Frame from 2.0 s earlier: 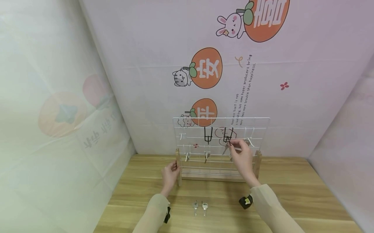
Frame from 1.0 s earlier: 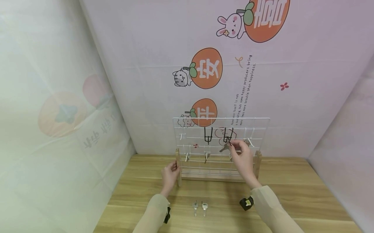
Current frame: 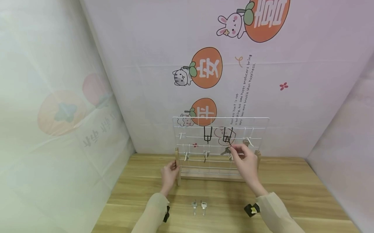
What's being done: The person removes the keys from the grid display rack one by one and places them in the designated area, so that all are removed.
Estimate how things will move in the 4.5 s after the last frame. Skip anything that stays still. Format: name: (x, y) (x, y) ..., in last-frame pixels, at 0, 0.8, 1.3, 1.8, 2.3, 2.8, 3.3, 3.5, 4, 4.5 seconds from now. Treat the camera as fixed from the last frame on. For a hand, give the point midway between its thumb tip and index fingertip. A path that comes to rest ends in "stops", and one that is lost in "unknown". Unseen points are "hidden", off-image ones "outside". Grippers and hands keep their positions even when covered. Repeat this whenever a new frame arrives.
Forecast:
silver key: (226, 151) (227, 155) (225, 169) (222, 186) (218, 199) (215, 206) (213, 208) stops
right hand: (235, 148) (235, 153) (232, 166) (226, 183) (222, 194) (218, 200) (215, 201) stops

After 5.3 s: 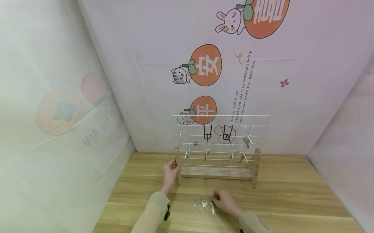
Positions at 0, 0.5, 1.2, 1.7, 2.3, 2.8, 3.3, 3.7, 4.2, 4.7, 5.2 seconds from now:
right hand: (216, 201) (216, 201) (217, 202) (218, 201) (224, 193) (233, 181) (243, 167) (244, 166) (245, 168) (252, 154) (255, 142)

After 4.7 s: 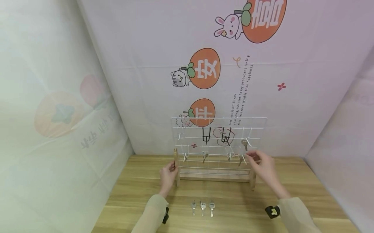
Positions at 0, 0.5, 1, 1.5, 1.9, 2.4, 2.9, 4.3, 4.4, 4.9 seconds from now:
silver key: (245, 144) (245, 144) (245, 144) (245, 145) (244, 147) (247, 148) (248, 150) (249, 165) (247, 169) (241, 183)
right hand: (250, 156) (253, 144) (252, 142) (251, 143) (251, 144) (252, 144) (254, 147) (254, 162) (253, 165) (247, 178)

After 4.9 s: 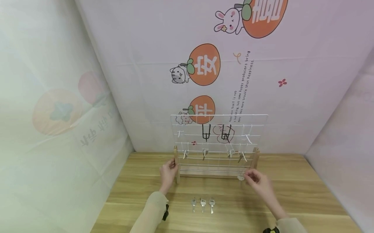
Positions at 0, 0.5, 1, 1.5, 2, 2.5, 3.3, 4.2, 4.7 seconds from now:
silver key: (241, 181) (234, 195) (228, 204) (222, 205) stops
right hand: (247, 176) (240, 191) (234, 198) (228, 201) (226, 201) (227, 201) (229, 203) (221, 186) (208, 173)

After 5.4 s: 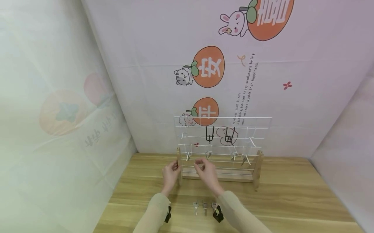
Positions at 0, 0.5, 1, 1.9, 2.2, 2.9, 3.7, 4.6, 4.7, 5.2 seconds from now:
silver key: (189, 156) (189, 156) (189, 157) (188, 160) (186, 162) (188, 166) (189, 174) (211, 190) (214, 191) (227, 201)
right hand: (198, 164) (195, 159) (193, 157) (193, 156) (192, 158) (191, 160) (195, 169) (216, 185) (219, 187) (231, 195)

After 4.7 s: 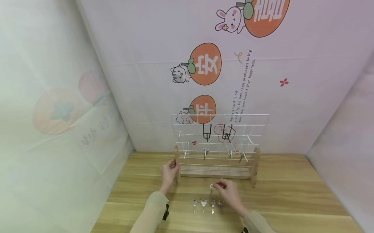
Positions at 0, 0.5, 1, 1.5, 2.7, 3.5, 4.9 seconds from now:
silver key: (212, 189) (224, 198) (232, 205) (232, 206) stops
right hand: (217, 185) (229, 193) (236, 199) (235, 201) (236, 201) (230, 184) (211, 153)

